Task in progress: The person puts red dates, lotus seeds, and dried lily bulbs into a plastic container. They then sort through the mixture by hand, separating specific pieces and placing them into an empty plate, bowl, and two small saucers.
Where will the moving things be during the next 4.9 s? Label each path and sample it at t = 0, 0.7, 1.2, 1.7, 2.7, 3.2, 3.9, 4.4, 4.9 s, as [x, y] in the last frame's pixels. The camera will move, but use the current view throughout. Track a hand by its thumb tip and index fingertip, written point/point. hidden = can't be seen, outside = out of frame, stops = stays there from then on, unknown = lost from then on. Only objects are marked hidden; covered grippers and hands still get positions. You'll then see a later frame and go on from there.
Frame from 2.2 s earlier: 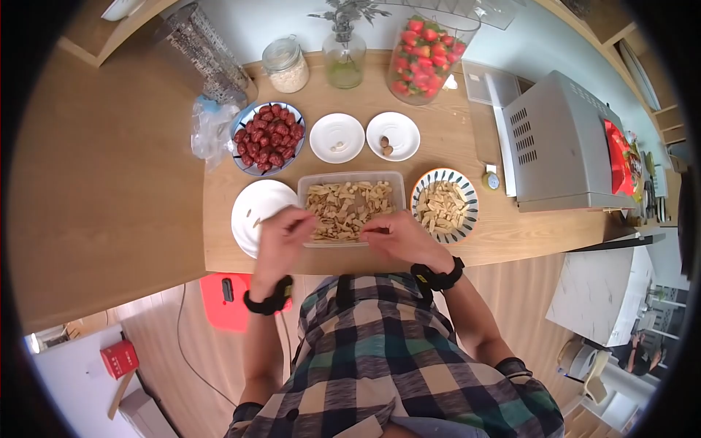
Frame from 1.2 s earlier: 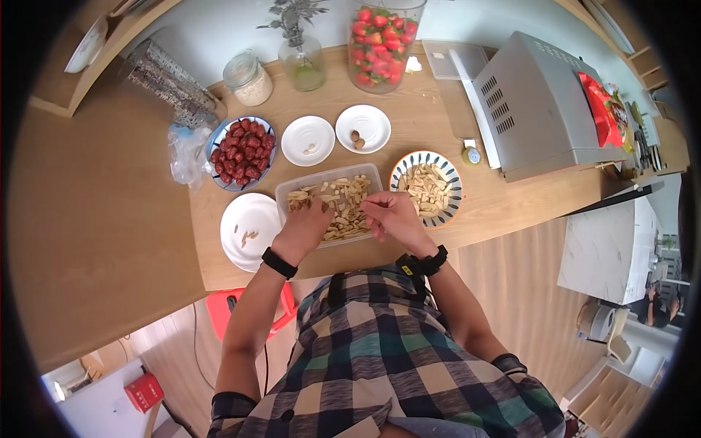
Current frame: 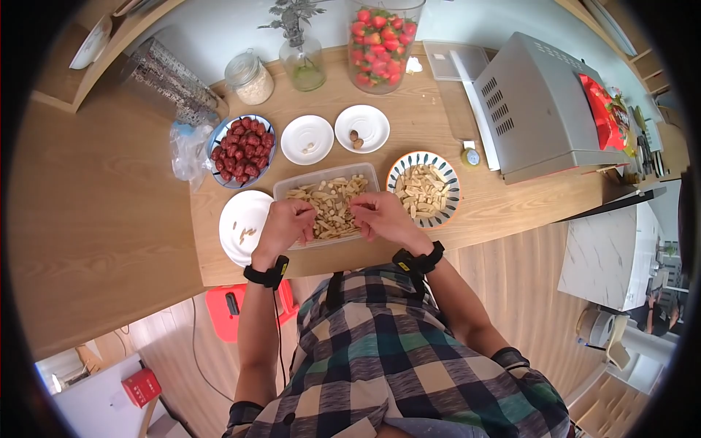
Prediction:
pale dried slice: hidden [328, 202] [345, 204] [430, 183] hidden hidden hidden hidden hidden
left hand: [314, 211]/[314, 223] [325, 206]/[323, 203] [337, 199]/[342, 198] [288, 218]/[294, 216] [329, 225]/[336, 218] [304, 208]/[309, 204] [291, 218]/[296, 214] [239, 229]/[242, 221] [247, 217]/[248, 211]
right hand: [355, 209]/[350, 213] [327, 210]/[328, 209] [348, 207]/[351, 204] [435, 186]/[434, 180] [383, 219]/[386, 215] [381, 217]/[386, 216] stops

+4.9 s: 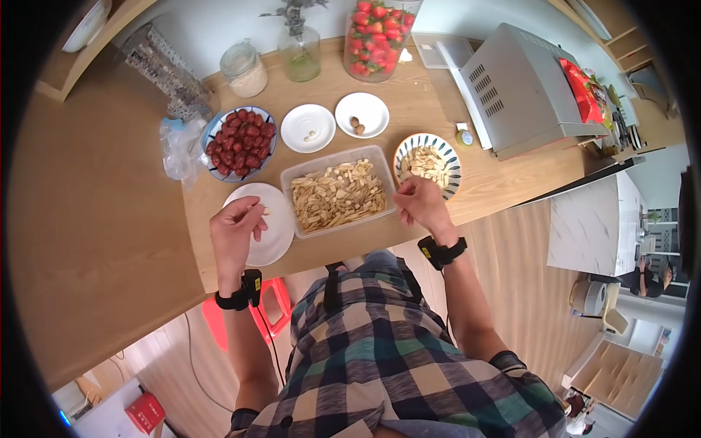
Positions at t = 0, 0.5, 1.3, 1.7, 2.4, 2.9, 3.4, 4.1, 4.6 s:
pale dried slice: hidden hidden hidden [321, 195] [343, 184] [360, 183] [436, 158] hidden hidden
left hand: [258, 207]/[259, 200] [425, 162]/[427, 156] [326, 215]/[336, 202] [323, 197]/[323, 193] [338, 185]/[336, 185] [322, 190]/[320, 181] [251, 229]/[249, 222] [331, 211]/[331, 207] [324, 200]/[328, 194]
right hand: [395, 196]/[400, 200] [417, 212]/[424, 229] [388, 193]/[393, 185] [390, 197]/[395, 184] [343, 191]/[333, 187] [362, 184]/[355, 179] [438, 165]/[432, 156] [390, 180]/[388, 177] [393, 179]/[388, 178]

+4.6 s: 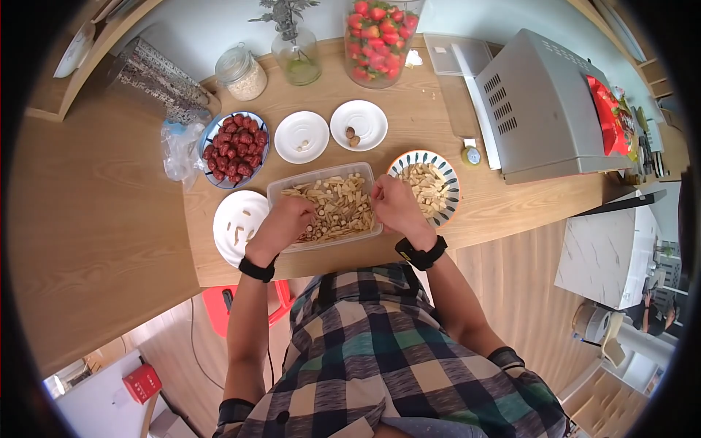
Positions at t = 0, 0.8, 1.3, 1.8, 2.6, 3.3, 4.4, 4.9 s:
left hand: [307, 217]/[312, 210] [317, 230]/[326, 224] [320, 232]/[322, 227] [334, 217]/[338, 213] [339, 224]/[341, 225] [282, 149]/[280, 145] [340, 199]/[346, 195] [332, 198]/[342, 195]
right hand: [380, 200]/[375, 199] [415, 192]/[414, 191] [364, 212]/[363, 211] [361, 202]/[359, 211] [370, 202]/[365, 207] [372, 202]/[367, 210] [372, 201]/[367, 210] [353, 192]/[339, 197]

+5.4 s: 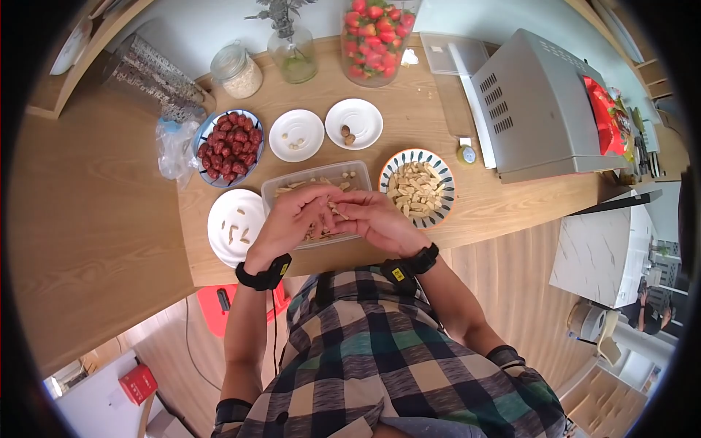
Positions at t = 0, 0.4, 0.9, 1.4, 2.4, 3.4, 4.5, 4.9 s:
left hand: [323, 202]/[340, 192] [288, 210]/[295, 206] [300, 212]/[308, 203] [314, 204]/[316, 203] [322, 194]/[323, 190] [317, 207]/[318, 202] [316, 233]/[326, 222] [321, 222]/[317, 222]
right hand: [343, 204]/[330, 203] [406, 189]/[402, 182] [374, 208]/[373, 205] [377, 208]/[373, 207] [373, 211]/[371, 208] [372, 213]/[383, 221] stops

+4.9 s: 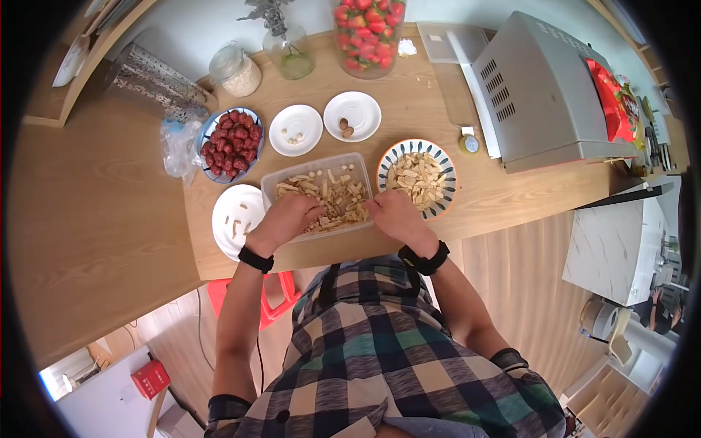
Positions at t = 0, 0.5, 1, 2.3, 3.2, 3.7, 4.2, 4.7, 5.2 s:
left hand: [319, 215]/[315, 214] [327, 197]/[327, 192] [308, 206]/[312, 200] [343, 188]/[344, 181] [278, 142]/[278, 145] [314, 194]/[326, 180] [319, 194]/[321, 184] [320, 196]/[324, 189] [276, 144]/[279, 143]

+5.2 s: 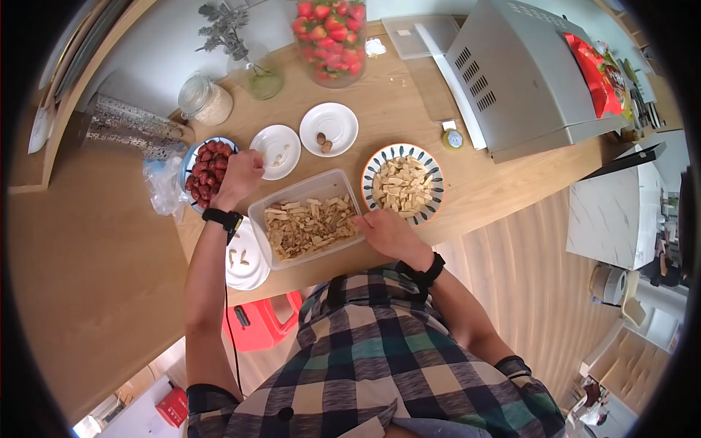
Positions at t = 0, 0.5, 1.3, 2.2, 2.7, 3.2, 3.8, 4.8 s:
left hand: [257, 170]/[260, 167] [338, 207]/[338, 201] [317, 215]/[316, 223] [377, 184]/[381, 170] [286, 252]/[293, 248] [286, 252]/[289, 253] [321, 233]/[323, 230] [318, 232]/[319, 229]

